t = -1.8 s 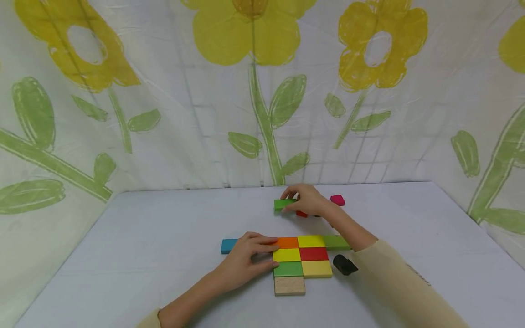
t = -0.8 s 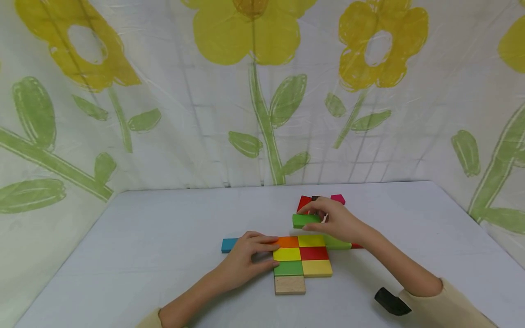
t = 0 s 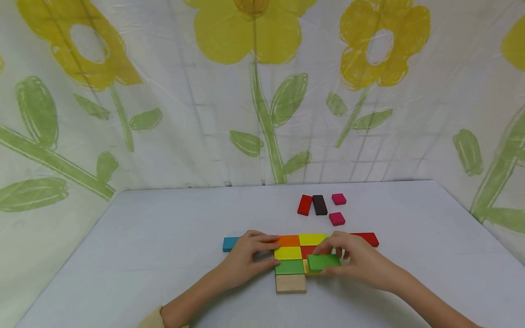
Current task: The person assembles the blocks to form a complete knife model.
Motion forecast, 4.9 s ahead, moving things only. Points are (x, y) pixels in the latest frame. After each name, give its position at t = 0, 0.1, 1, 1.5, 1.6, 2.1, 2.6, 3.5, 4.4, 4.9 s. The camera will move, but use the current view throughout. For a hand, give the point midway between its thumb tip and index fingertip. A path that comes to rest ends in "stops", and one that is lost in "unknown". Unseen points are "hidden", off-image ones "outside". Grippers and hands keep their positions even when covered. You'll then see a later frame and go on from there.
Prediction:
green rectangular block: (324, 262) (324, 266) (322, 281) stops
right hand: (313, 265) (313, 269) (311, 283) (310, 286) (310, 285) (310, 284) (315, 276) (314, 219) (313, 204) (314, 201)

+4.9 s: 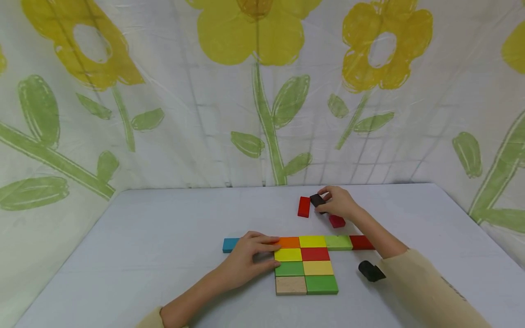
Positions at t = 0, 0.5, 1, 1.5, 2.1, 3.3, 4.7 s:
black rectangular block: (319, 203) (319, 201) (322, 200) (330, 210) (342, 226) (345, 245) (343, 254)
right hand: (314, 203) (315, 199) (317, 198) (323, 210) (335, 228) (339, 247) (334, 257)

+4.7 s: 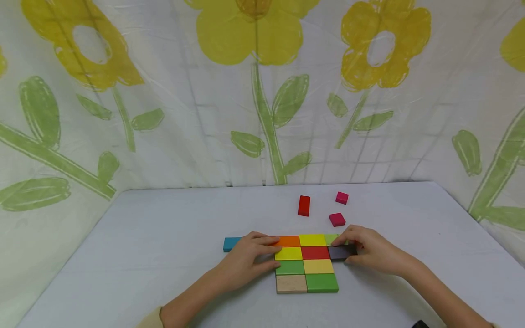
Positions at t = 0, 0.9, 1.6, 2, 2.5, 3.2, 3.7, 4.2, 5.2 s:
right hand: (334, 256) (334, 254) (334, 244) (324, 230) (309, 211) (301, 205) (300, 209) (299, 209) (309, 214)

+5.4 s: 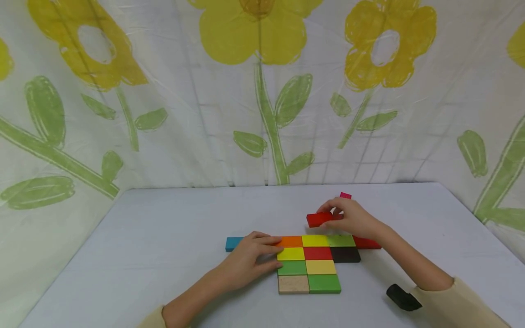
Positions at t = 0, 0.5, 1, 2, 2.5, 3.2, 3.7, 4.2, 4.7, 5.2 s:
red rectangular block: (320, 219) (335, 232) (345, 246) (351, 265) stops
right hand: (317, 220) (331, 234) (341, 249) (347, 269) (346, 270) (345, 269) (346, 267) (342, 238) (336, 221) (334, 222)

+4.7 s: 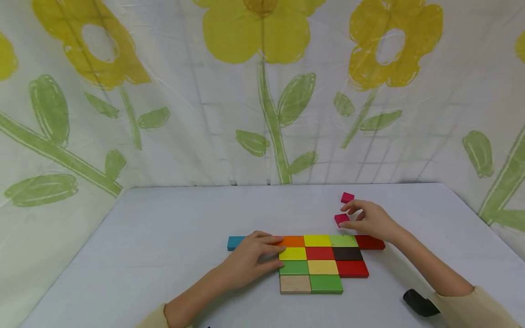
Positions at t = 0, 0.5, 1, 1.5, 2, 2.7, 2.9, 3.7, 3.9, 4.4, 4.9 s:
small pink square block: (342, 220) (342, 220) (347, 220) (358, 230) (365, 240) (368, 246) (369, 247) (369, 251) stops
right hand: (338, 221) (336, 222) (341, 223) (352, 232) (360, 241) (361, 246) (362, 249) (362, 252) stops

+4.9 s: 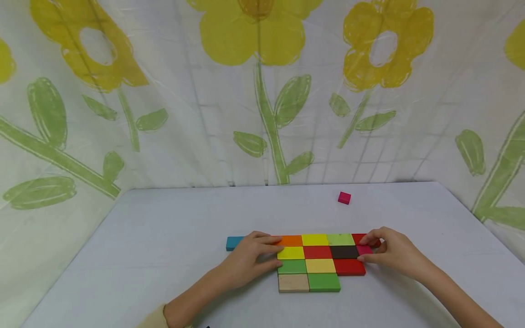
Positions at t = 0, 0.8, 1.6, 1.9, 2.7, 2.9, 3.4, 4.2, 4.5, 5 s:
small pink square block: (345, 198) (345, 198) (345, 198) (345, 198) (340, 201) (341, 201) (341, 204) (345, 228) (348, 241) (349, 263)
right hand: (358, 252) (362, 242) (350, 203) (344, 194) (340, 202) (340, 203) (340, 207) (345, 231) (346, 245) (348, 268)

